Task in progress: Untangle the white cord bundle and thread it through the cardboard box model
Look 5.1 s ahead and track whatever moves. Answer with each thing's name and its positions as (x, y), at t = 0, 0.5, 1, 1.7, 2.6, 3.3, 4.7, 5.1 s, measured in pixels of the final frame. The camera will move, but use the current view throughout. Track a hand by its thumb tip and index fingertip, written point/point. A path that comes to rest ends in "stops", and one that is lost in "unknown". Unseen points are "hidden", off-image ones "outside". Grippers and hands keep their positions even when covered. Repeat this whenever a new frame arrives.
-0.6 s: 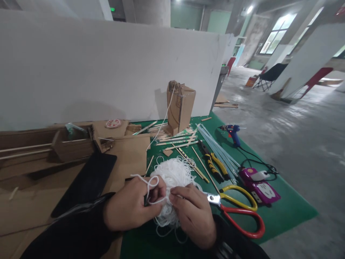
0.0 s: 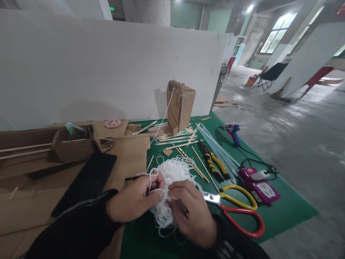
white cord bundle: (171, 189) (173, 186) (173, 187) (174, 186) (172, 184) (173, 185) (177, 194) (175, 188)
left hand: (165, 193)/(160, 194) (162, 194)/(160, 196) (164, 190)/(161, 192) (165, 194)/(162, 196) (164, 195)/(162, 196) (167, 195)/(167, 195) (159, 189)/(164, 192) (165, 199)/(169, 194)
right hand: (172, 200)/(167, 198) (170, 200)/(168, 200) (173, 199)/(168, 200) (172, 200)/(168, 199) (170, 206)/(177, 207) (171, 198)/(173, 209) unknown

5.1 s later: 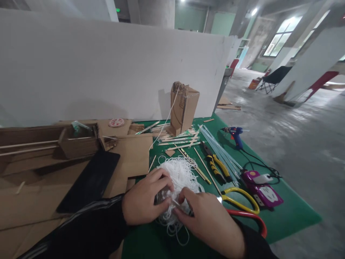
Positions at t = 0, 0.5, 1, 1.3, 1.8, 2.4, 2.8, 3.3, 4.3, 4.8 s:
white cord bundle: (178, 189) (177, 194) (178, 195) (176, 191) (178, 189) (178, 188) (178, 191) (177, 192) (180, 203) (180, 203)
left hand: (168, 199)/(173, 194) (172, 199)/(175, 196) (166, 190)/(168, 194) (165, 185)/(166, 189) (170, 191)/(169, 196) (177, 201)/(175, 203) (170, 200)/(171, 201) (177, 192)/(174, 196) (177, 199)/(178, 200) (178, 207)/(177, 197)
right hand: (176, 210)/(181, 204) (185, 191)/(187, 204) (188, 185)/(188, 198) (186, 212)/(193, 226) (187, 225)/(191, 234) (190, 206)/(192, 222) (194, 210)/(201, 224) (179, 201)/(183, 197) (182, 204)/(185, 204) (180, 202)/(182, 203)

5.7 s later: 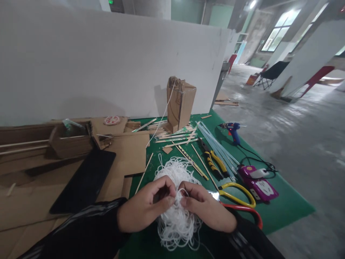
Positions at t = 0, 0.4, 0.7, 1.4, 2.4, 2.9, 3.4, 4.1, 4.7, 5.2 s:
white cord bundle: (177, 204) (177, 201) (178, 199) (176, 200) (178, 200) (178, 197) (178, 201) (180, 203) (176, 195) (176, 198)
left hand: (176, 197)/(174, 199) (174, 205)/(175, 196) (172, 200)/(172, 201) (174, 192)/(170, 200) (173, 195)/(172, 196) (166, 194)/(168, 202) (171, 192)/(170, 197) (171, 198)/(172, 201) (174, 200)/(175, 204) (174, 197)/(174, 200)
right hand: (178, 202)/(183, 202) (177, 203)/(181, 203) (177, 197)/(182, 198) (176, 197)/(182, 201) (177, 193)/(183, 199) (177, 195)/(183, 199) (177, 197)/(182, 201) (186, 175)/(187, 187) (182, 197)/(183, 194) (188, 202)/(185, 203)

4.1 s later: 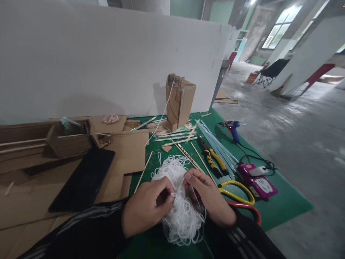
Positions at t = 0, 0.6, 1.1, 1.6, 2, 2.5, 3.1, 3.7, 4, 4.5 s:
white cord bundle: (179, 201) (175, 193) (175, 196) (174, 194) (174, 192) (174, 192) (174, 192) (176, 196) stops
left hand: (170, 196)/(171, 199) (173, 198)/(174, 202) (173, 195)/(174, 198) (172, 191)/(171, 195) (173, 190)/(171, 194) (173, 188)/(170, 194) (175, 186)/(172, 192) (176, 191)/(174, 192) (174, 189)/(173, 194) (177, 191)/(173, 196)
right hand: (185, 173)/(187, 185) (182, 195)/(182, 192) (187, 199)/(184, 201) (187, 199)/(179, 201) (181, 196)/(181, 199) (183, 196)/(180, 197) (181, 195)/(178, 193) (183, 188)/(182, 195) (182, 188)/(182, 195) (183, 190)/(181, 192)

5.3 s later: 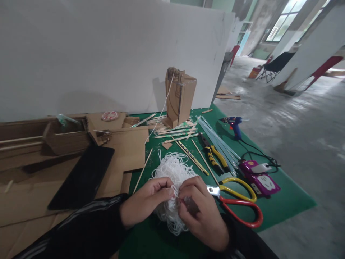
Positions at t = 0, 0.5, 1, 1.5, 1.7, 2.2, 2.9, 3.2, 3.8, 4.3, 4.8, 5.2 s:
left hand: (178, 190)/(172, 196) (179, 188)/(174, 196) (175, 190)/(174, 194) (178, 197)/(174, 196) (176, 196)/(172, 196) (171, 194)/(170, 197) (174, 198)/(172, 199) (169, 187)/(171, 192) (179, 200)/(174, 200) (173, 187)/(172, 197) (174, 186)/(174, 194) (173, 189)/(172, 200)
right hand: (182, 203)/(180, 203) (183, 198)/(179, 196) (182, 196)/(179, 196) (182, 198)/(180, 198) (185, 199)/(182, 199) (186, 201)/(183, 199) (181, 199)/(178, 196) (185, 195)/(181, 195) (183, 196)/(179, 195) (185, 196)/(179, 196) (185, 195)/(180, 193) (181, 194)/(178, 198)

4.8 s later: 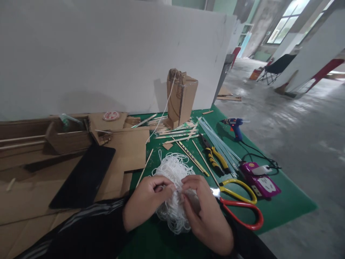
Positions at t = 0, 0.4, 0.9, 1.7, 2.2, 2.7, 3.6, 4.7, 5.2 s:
white cord bundle: (175, 191) (174, 191) (174, 192) (174, 193) (177, 195) (177, 195) (182, 199) (182, 194) (179, 195)
left hand: (175, 186)/(174, 195) (174, 189)/(172, 200) (173, 192)/(173, 198) (170, 192)/(172, 200) (170, 190)/(171, 196) (169, 191)/(170, 197) (166, 191)/(167, 198) (165, 188)/(164, 194) (163, 186)/(162, 191)
right hand: (186, 196)/(181, 194) (181, 194)/(178, 199) (186, 195)/(182, 197) (182, 196)/(180, 200) (190, 198)/(191, 201) (187, 193)/(183, 197) (251, 236)/(236, 243) unknown

